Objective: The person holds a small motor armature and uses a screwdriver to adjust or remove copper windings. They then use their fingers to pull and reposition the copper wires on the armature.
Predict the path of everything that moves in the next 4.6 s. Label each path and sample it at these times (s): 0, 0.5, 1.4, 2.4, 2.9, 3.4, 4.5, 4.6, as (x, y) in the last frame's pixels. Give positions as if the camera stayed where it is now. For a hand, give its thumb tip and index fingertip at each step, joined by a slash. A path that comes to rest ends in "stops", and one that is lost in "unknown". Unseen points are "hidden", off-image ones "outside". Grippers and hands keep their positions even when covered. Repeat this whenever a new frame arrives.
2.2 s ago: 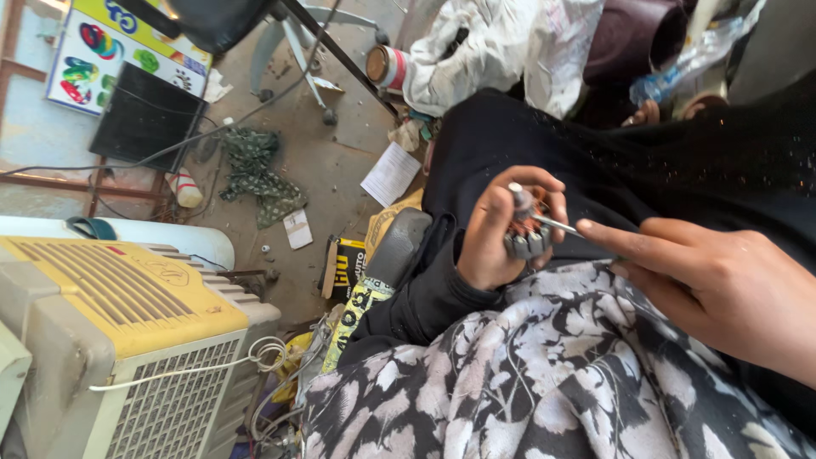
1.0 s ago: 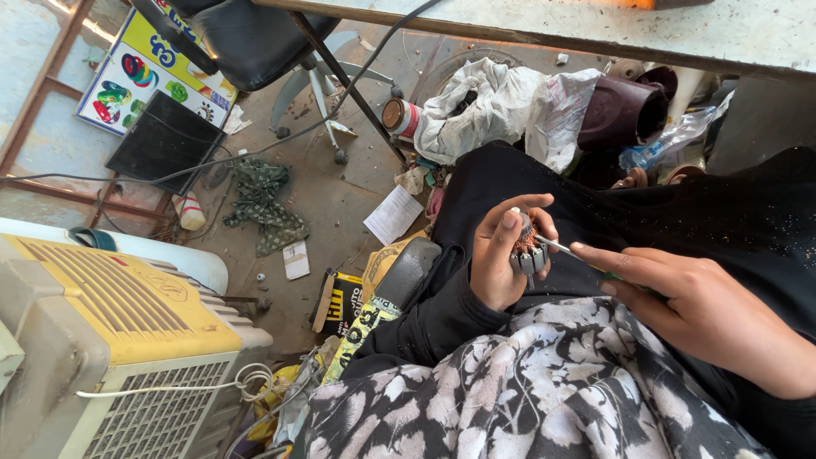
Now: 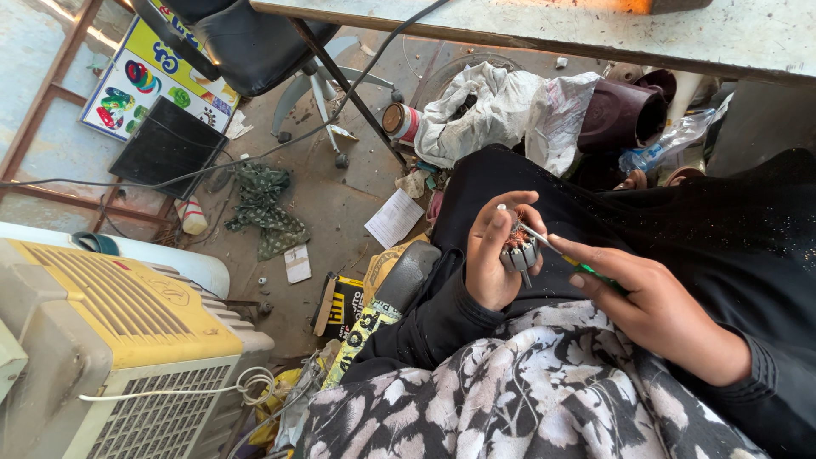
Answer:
small motor armature with copper windings: (518, 245) (522, 222) (531, 219) (527, 221) (523, 226) (521, 227) (547, 244) (547, 244)
green-handled screwdriver: (571, 261) (588, 254) (595, 250) (593, 251) (590, 256) (575, 249) (651, 249) (648, 250)
left hand: (498, 211)/(532, 193) (555, 233)/(534, 179) (568, 244)/(544, 185) (569, 244)/(542, 201) (562, 247)/(551, 213) (559, 246)/(544, 218) (564, 266)/(577, 242) (566, 268)/(578, 240)
right hand: (575, 287)/(555, 241) (582, 274)/(569, 228) (594, 275)/(579, 226) (592, 276)/(578, 228) (591, 281)/(573, 232) (587, 280)/(569, 231) (661, 277)/(621, 234) (662, 282)/(619, 241)

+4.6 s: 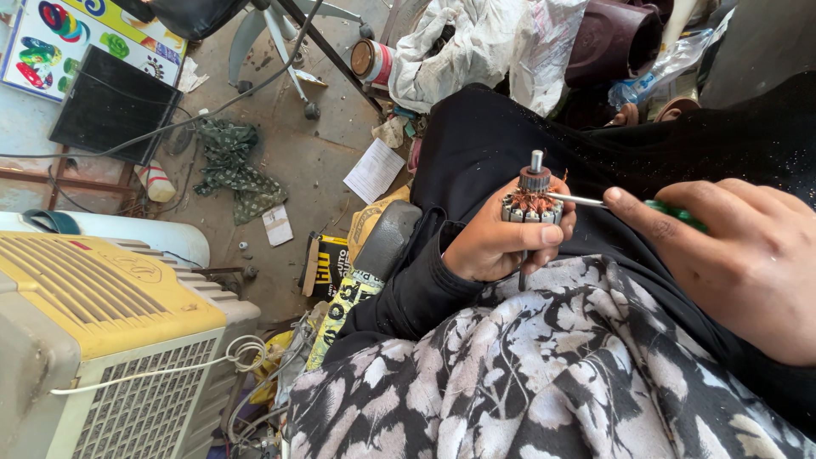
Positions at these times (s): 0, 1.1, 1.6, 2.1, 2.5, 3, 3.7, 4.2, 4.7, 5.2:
green-handled screwdriver: (641, 205) (626, 221) (633, 209) (625, 202) (615, 201) (593, 219) stops
left hand: (553, 232)/(565, 199) (509, 234)/(554, 234) (508, 233)/(555, 232) (519, 219)/(558, 220) (524, 216)/(555, 217) (543, 229)/(573, 229) stops
right hand: (656, 238)/(610, 198) (651, 242)/(612, 210) (649, 232)/(601, 198) (633, 219)/(593, 194) (633, 217)/(586, 193) (603, 242)/(573, 195) stops

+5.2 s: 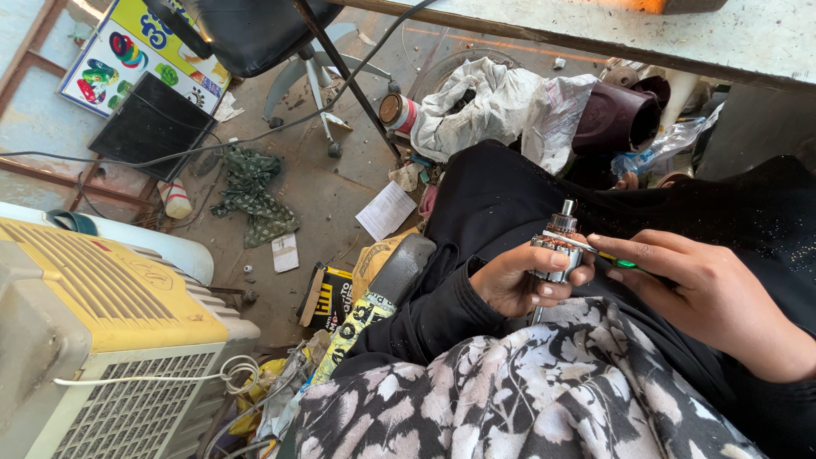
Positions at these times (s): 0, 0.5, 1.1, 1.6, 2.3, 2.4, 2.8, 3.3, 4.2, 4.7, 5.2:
green-handled screwdriver: (608, 258) (608, 257) (608, 258) (607, 258) (631, 254) (628, 254) (621, 251) (592, 249) (595, 255) (645, 238) (620, 239)
left hand: (562, 258)/(588, 259) (562, 258)/(588, 259) (562, 258)/(588, 259) (563, 261)/(587, 260) (554, 254)/(574, 235) (553, 253)/(573, 235) (560, 255)/(578, 235) (575, 269)/(586, 248) (572, 262)/(577, 238) (569, 258)/(568, 231) (567, 259)/(569, 233)
right hand: (616, 281)/(591, 234) (615, 281)/(590, 233) (613, 280)/(592, 234) (615, 281)/(591, 235) (642, 283)/(613, 236) (638, 282)/(611, 234) (628, 282)/(602, 228) (612, 273)/(581, 232) (611, 279)/(587, 240) (645, 260)/(616, 224) (630, 264)/(603, 223)

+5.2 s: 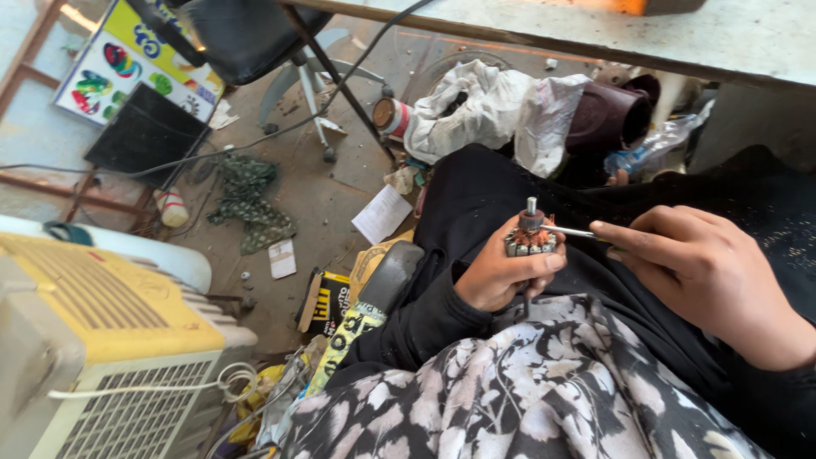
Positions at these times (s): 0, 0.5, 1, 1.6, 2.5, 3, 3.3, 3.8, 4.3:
small motor armature with copper windings: (530, 241) (546, 254) (532, 244) (539, 245) (547, 250) (538, 246) (540, 245) (546, 248) (534, 244)
green-handled screwdriver: (604, 238) (577, 257) (795, 81) hidden hidden hidden hidden hidden hidden
left hand: (554, 260)/(556, 233) (568, 279)/(572, 246) (548, 255)/(559, 236) (560, 266)/(558, 232) (565, 271)/(570, 237) (556, 256)/(553, 231) (560, 259)/(554, 229) (563, 266)/(563, 229) (549, 262)/(554, 226)
right hand: (616, 263)/(587, 223) (599, 273)/(570, 241) (755, 175)/(761, 158) (564, 244)/(553, 219) (580, 235)/(586, 224) (578, 246)/(586, 224) (578, 250)/(574, 233) (583, 248)/(581, 239) (599, 238)/(596, 214)

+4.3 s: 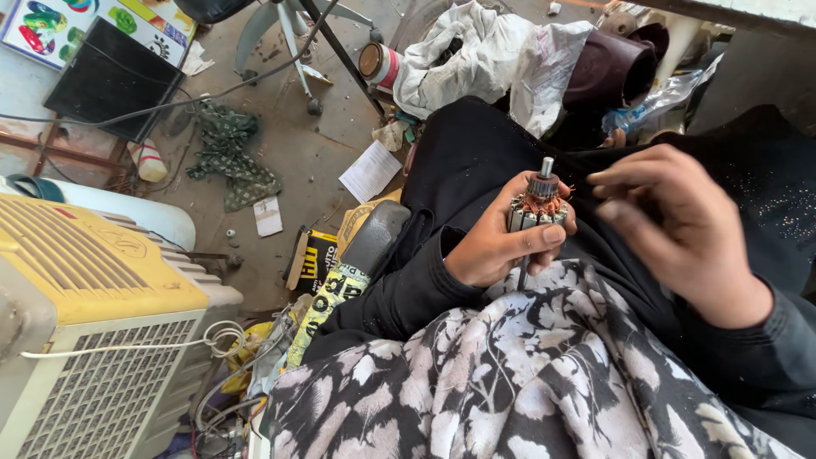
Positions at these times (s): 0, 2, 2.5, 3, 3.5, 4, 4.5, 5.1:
small motor armature with copper windings: (537, 212) (484, 92) (614, 31) (665, 150) (656, 216) (579, 246) (571, 268) (557, 259)
left hand: (553, 230)/(560, 193) (512, 95)/(502, 77) (614, 69)/outside (670, 203)/(704, 107) (658, 268)/(684, 174) (592, 296)/(595, 205) (564, 279)/(601, 220) (537, 252)/(598, 210)

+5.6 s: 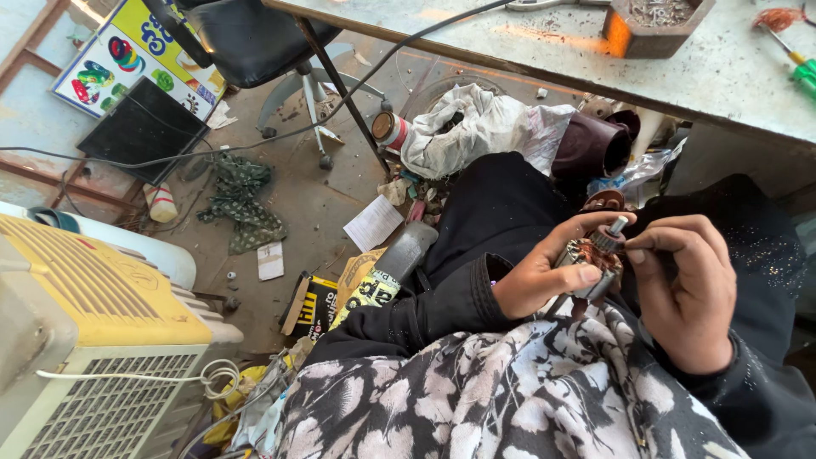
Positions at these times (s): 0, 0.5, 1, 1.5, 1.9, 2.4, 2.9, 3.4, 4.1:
small motor armature with copper windings: (592, 261) (583, 259) (579, 250) (581, 253) (585, 255) (580, 259) (579, 259) (580, 260) (601, 295)
left hand: (590, 268)/(615, 218) (572, 258)/(616, 217) (580, 247)/(599, 195) (586, 259)/(601, 211) (592, 264)/(609, 215) (593, 262)/(610, 225) (591, 262)/(608, 226) (592, 263)/(609, 221) (618, 329)/(623, 240)
right hand: (629, 246)/(637, 239) (629, 241)/(630, 238) (620, 258)/(624, 249) (619, 244)/(629, 222) (623, 250)/(626, 241) (620, 250)/(620, 240) (617, 249)/(616, 234) (620, 251)/(616, 235) (628, 255)/(627, 242)

